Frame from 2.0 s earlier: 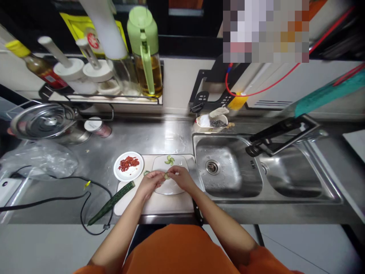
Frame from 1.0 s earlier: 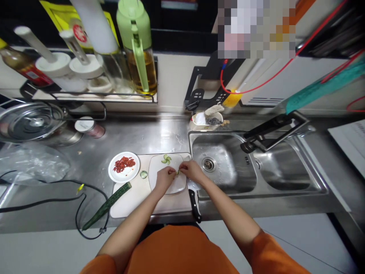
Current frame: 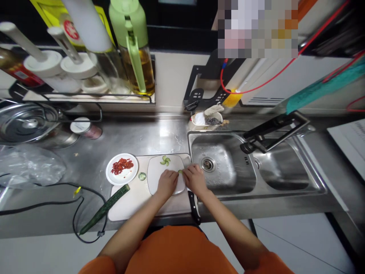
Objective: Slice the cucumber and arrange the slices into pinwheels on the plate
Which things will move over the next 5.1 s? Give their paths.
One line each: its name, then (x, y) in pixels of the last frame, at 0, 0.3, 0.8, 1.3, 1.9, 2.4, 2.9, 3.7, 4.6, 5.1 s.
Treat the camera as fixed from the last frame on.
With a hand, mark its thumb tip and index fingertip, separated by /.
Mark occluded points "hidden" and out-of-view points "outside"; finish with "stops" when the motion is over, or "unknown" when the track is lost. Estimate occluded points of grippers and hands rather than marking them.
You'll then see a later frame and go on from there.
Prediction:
left hand: (177, 176)/(179, 175) (178, 176)/(179, 175) (178, 175)/(179, 173) (178, 175)/(179, 173) (162, 178)/(164, 176) (140, 179)/(140, 173) stops
right hand: (183, 173)/(182, 172) (183, 179)/(180, 171) (185, 177)/(181, 169) (184, 177)/(180, 169) (183, 178)/(180, 171) (182, 178)/(179, 172) (182, 178)/(179, 172) (177, 182)/(173, 175) (145, 179)/(144, 177) (144, 176)/(144, 175)

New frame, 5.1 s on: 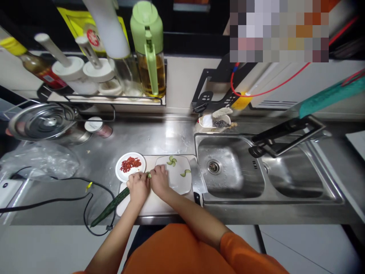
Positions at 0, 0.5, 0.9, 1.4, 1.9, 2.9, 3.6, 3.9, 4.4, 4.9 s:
thin cucumber slice: (149, 175) (148, 174) (148, 174) (150, 174) (162, 179) (184, 173) stops
left hand: (148, 177)/(148, 175) (147, 178)/(146, 178) (144, 181)/(144, 176) (149, 179)/(148, 175) (161, 173)/(161, 180) (182, 171)/(183, 168) (182, 171)/(183, 169) stops
right hand: (151, 175)/(151, 175) (151, 176)/(151, 176) (152, 178)/(152, 179) (154, 173)/(153, 172) (165, 179)/(163, 178) (190, 175)/(188, 176) stops

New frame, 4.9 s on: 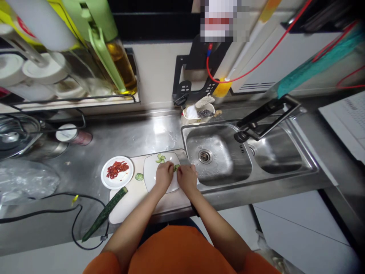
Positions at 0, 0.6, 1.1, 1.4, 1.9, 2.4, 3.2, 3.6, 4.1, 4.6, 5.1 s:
thin cucumber slice: (139, 177) (139, 177) (139, 177) (139, 177) (139, 176) (152, 180) (160, 182) (164, 186) stops
left hand: (172, 166)/(174, 167) (169, 168)/(170, 168) (137, 180)/(136, 178) (140, 179)/(139, 174) (138, 180)/(140, 179) (151, 179)/(151, 175) (157, 179)/(159, 178) (160, 183)/(163, 179) stops
right hand: (179, 169)/(179, 171) (181, 171)/(180, 172) (171, 187)/(171, 189) (166, 190)/(167, 192) (165, 191)/(164, 192) (154, 183)/(155, 179) (163, 182)/(161, 182) (168, 185)/(167, 183) (167, 187)/(167, 188) (167, 192)/(165, 187) (166, 193)/(163, 185)

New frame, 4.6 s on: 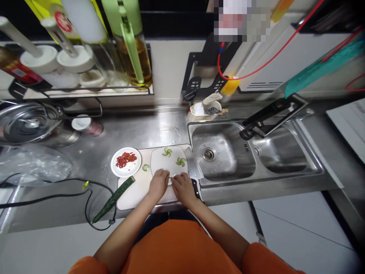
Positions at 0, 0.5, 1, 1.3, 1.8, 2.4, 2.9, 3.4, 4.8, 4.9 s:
thin cucumber slice: (146, 167) (146, 167) (146, 167) (146, 167) (146, 167) (146, 166) (147, 167) (160, 170) (170, 177) (170, 177)
left hand: (168, 175)/(170, 175) (168, 176)/(170, 174) (168, 176)/(170, 174) (168, 176)/(170, 175) (168, 176)/(170, 174) (144, 169)/(145, 164) (145, 168)/(146, 166) (159, 171)/(158, 168) (166, 179)/(167, 178) (166, 179)/(168, 178)
right hand: (173, 183)/(171, 179) (172, 184)/(169, 177) (173, 185)/(170, 178) (173, 185)/(170, 178) (172, 185)/(170, 178) (174, 184)/(171, 179) (172, 183)/(170, 180) (163, 170)/(161, 168) (172, 173)/(171, 175) (172, 173)/(171, 175)

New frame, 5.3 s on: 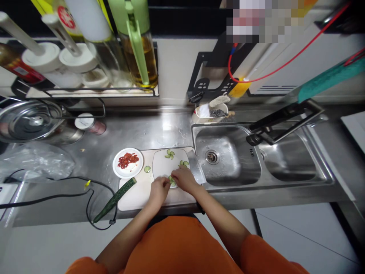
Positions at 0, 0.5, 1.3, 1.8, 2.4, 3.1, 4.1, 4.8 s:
thin cucumber slice: (147, 169) (147, 169) (147, 169) (147, 169) (147, 169) (149, 169) (150, 170) (158, 173)
left hand: (168, 183)/(171, 183) (169, 183)/(172, 185) (170, 184)/(172, 186) (170, 185)/(173, 186) (145, 173)/(145, 168) (148, 171)/(149, 167) (150, 174)/(150, 174) (155, 173)/(156, 171)
right hand: (174, 177)/(173, 178) (173, 176)/(173, 178) (173, 177)/(172, 178) (174, 178)/(172, 179) (176, 184)/(174, 184) (173, 187)/(171, 187) (161, 174)/(156, 170) (160, 171)/(158, 172)

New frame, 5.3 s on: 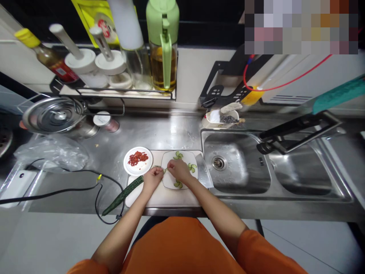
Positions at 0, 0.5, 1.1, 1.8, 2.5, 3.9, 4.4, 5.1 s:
thin cucumber slice: hidden hidden hidden hidden (156, 168) (163, 174) (168, 175) (166, 168)
left hand: (163, 171)/(163, 171) (161, 170)/(162, 172) (161, 170)/(163, 168) (161, 170)/(163, 169) (155, 169)/(155, 165) (161, 172)/(160, 174) (167, 172)/(165, 171) (163, 165)/(165, 164)
right hand: (170, 168)/(169, 168) (169, 165)/(168, 167) (169, 166)/(168, 167) (170, 171)/(167, 169) (172, 171)/(167, 169) (169, 174)/(167, 175) (171, 175)/(169, 176) (172, 169)/(169, 170)

